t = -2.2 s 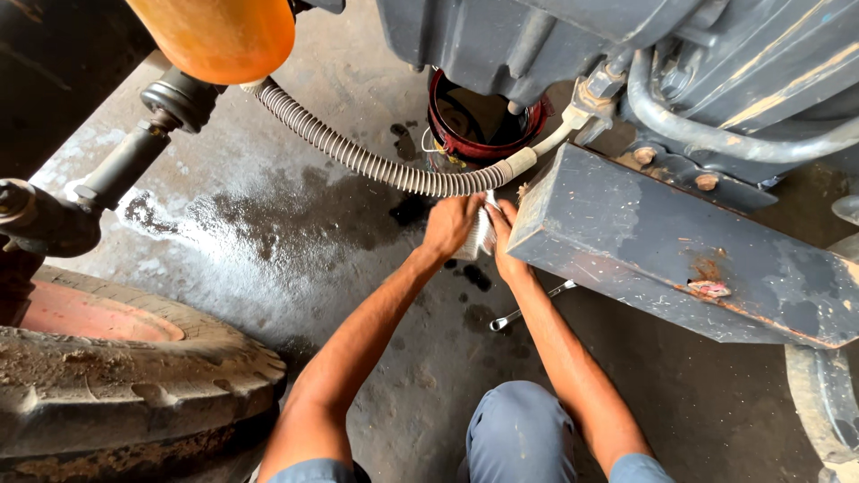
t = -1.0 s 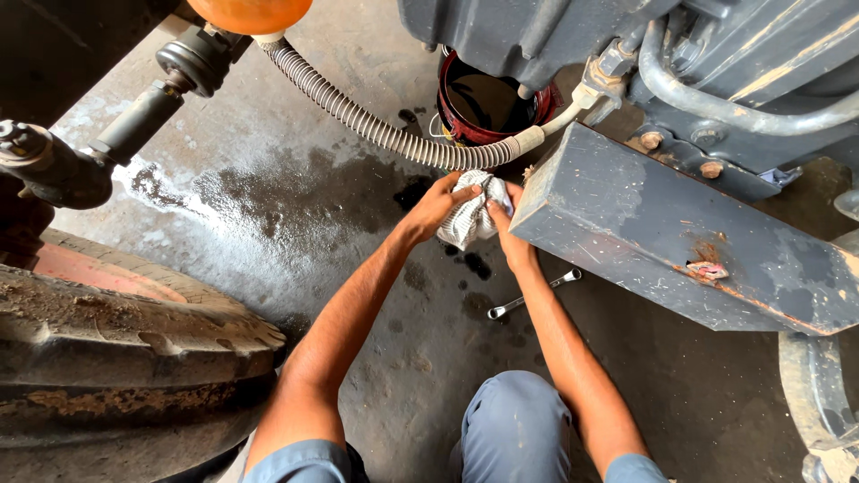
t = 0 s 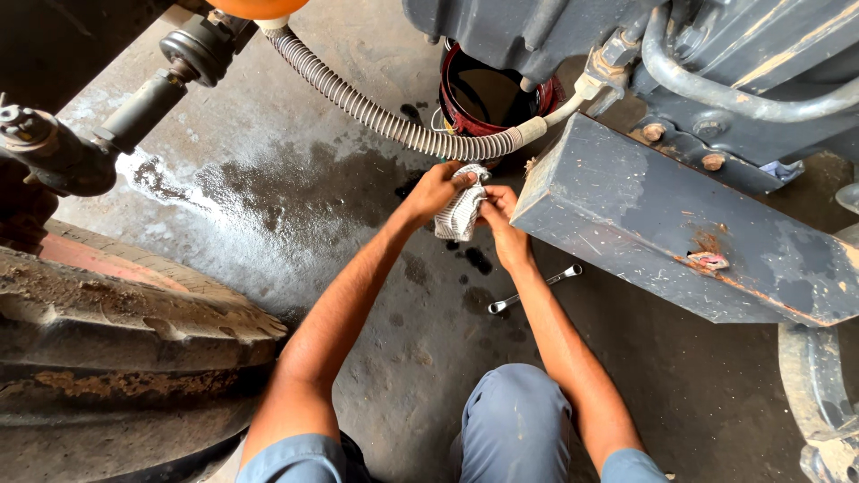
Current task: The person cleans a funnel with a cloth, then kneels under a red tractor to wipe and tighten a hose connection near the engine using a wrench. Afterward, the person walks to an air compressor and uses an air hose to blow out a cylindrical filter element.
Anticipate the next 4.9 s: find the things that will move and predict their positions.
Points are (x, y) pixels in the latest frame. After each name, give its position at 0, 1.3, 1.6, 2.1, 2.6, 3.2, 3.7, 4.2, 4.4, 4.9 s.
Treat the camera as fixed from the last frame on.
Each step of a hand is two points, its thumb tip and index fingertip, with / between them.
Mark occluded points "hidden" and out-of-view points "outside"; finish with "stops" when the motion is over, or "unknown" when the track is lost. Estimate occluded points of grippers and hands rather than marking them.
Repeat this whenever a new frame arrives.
white knitted cloth rag: (460, 207) (461, 202) (477, 218) (436, 177) (459, 139) (488, 90) (467, 68) (394, 90) (399, 96) (418, 105)
small metal drain plug: hidden (495, 198) (494, 204) (491, 213) (483, 207) (473, 201) (492, 153) hidden hidden hidden
left hand: (472, 179)/(470, 174) (468, 178)/(471, 160) (484, 199)/(485, 181) (455, 139)/(455, 131) (460, 40)/(478, 29) (460, 48)/(479, 42) (454, 47)/(459, 35) (371, 61)/(379, 53) (389, 47)/(399, 33) (428, 37)/(424, 35)
right hand: (483, 204)/(483, 190) (504, 205)/(500, 194) (499, 205)/(495, 200) (501, 219)/(497, 208) (505, 224)/(498, 218) (482, 196)/(476, 198) (500, 153)/(498, 151) (496, 83)/(494, 77) (505, 59)/(503, 47) (501, 46)/(498, 37)

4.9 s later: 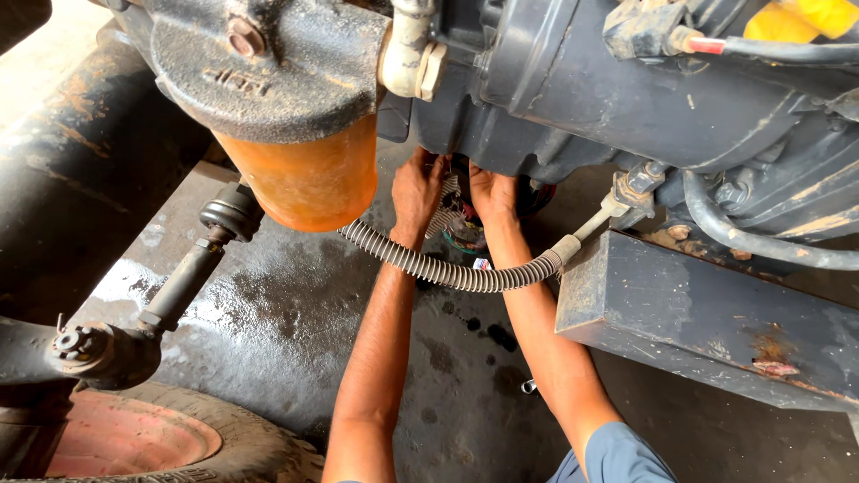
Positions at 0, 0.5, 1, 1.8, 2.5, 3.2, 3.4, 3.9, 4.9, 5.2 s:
right hand: (505, 147)/(500, 138) (503, 151)/(492, 144) (504, 143)/(494, 140) (503, 141)/(491, 145) (509, 141)/(485, 140) (509, 142)/(491, 137) (507, 143)/(487, 144) (504, 142)/(493, 147) (494, 145)/(485, 149) (492, 143)/(490, 154)

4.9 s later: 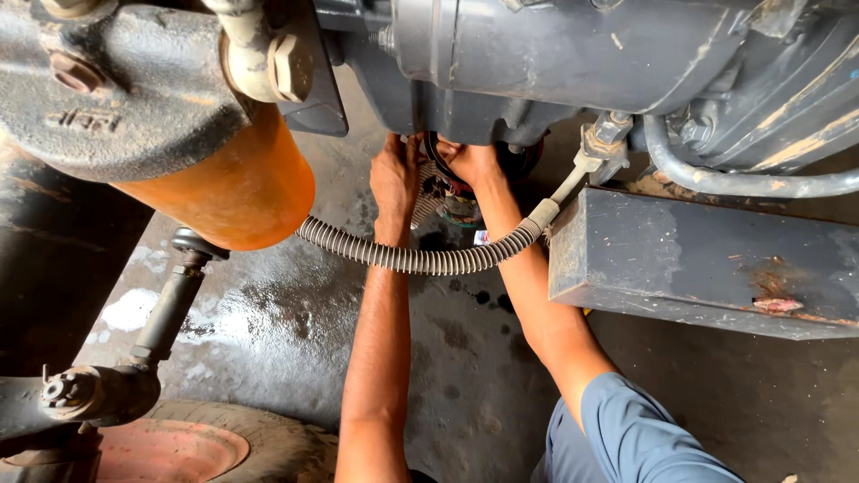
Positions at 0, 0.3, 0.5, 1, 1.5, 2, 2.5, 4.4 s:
white knitted cloth rag: (425, 199) (427, 204) (425, 202) (427, 199) (425, 200) (433, 215) (419, 272) (393, 334)
ring wrench with yellow band: (587, 311) (587, 311) (587, 311) (587, 311) (587, 311) (587, 311) (574, 325) hidden
left hand: (413, 135)/(405, 133) (415, 137)/(405, 133) (413, 135)/(402, 127) (415, 135)/(405, 133) (412, 135)/(403, 132) (421, 158)/(412, 150) (433, 224)/(426, 208) (360, 238)/(356, 238)
right hand: (465, 111)/(457, 117) (463, 110)/(462, 122) (470, 110)/(464, 119) (466, 106)/(466, 117) (464, 108)/(465, 117) (477, 243)/(481, 245) (562, 318)/(581, 315) unknown

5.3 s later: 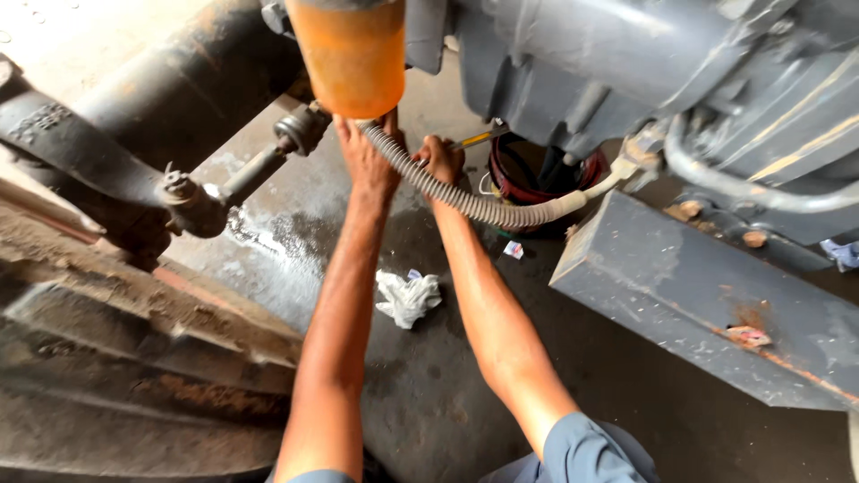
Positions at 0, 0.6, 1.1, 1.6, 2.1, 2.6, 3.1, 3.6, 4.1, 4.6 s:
ring wrench with yellow band: (466, 142) (487, 147) (471, 140) (458, 125) (435, 103) (444, 109) (445, 112) stops
left hand: (412, 137)/(388, 97) (378, 131)/(381, 105) (389, 118)/(393, 99) (385, 100)/(374, 84) (361, 94)/(351, 92) (362, 97)/(356, 101) (363, 95)/(357, 100) (366, 94)/(361, 98) (363, 92)/(358, 96) (356, 105)/(355, 111)
right hand: (430, 136)/(437, 146) (435, 149)/(444, 153) (469, 144)/(469, 141) (469, 126)/(467, 123) (467, 104)/(459, 109) (433, 105)/(428, 107) (432, 111)/(432, 114) (430, 112)/(432, 122) (431, 108)/(431, 114) (464, 122)/(465, 118)

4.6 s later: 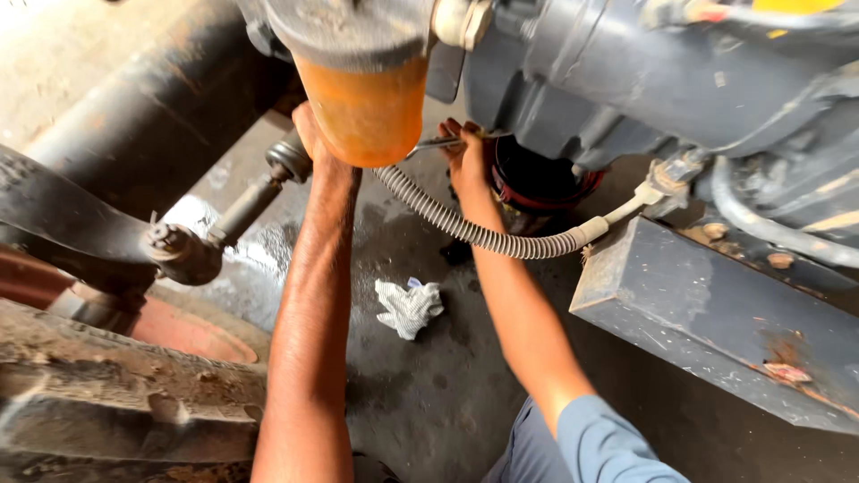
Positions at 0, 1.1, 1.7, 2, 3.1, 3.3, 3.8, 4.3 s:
ring wrench with yellow band: (455, 140) (452, 102) (449, 119) (446, 129) (462, 139) (458, 138) (465, 139) (456, 140)
left hand: (347, 117)/(346, 124) (349, 122)/(344, 128) (344, 126)/(343, 132) (347, 122)/(345, 128) (356, 113)/(345, 113) (354, 110)/(348, 112) (355, 99)/(357, 111) (354, 107)/(349, 113)
right hand: (462, 129)/(463, 125) (474, 100)/(473, 91) (483, 97)/(473, 94) (469, 121)/(458, 118) (472, 123)/(471, 123) (446, 122)/(432, 132) (423, 125)/(427, 142) (418, 126)/(426, 144)

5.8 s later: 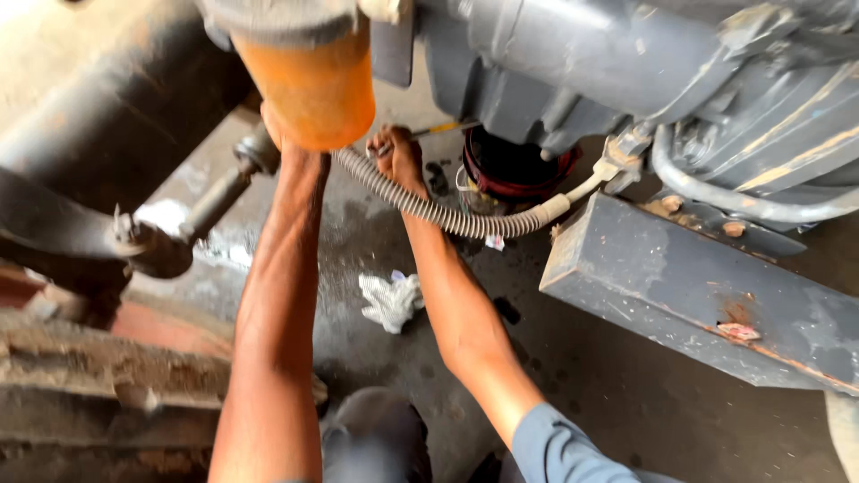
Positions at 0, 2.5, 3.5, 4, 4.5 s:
white knitted cloth rag: (391, 301) (383, 298) (480, 137) (489, 153) (476, 141)
ring wrench with yellow band: (427, 133) (429, 439) (429, 439) hidden hidden
left hand: (323, 95)/(321, 101) (307, 87)/(308, 97) (352, 100)/(343, 96) (379, 169)/(371, 141) (393, 189)/(386, 176)
right hand: (386, 123)/(393, 133) (400, 304)/(385, 292) (522, 103)/(498, 91) (537, 126)/(511, 108) (529, 102)/(509, 88)

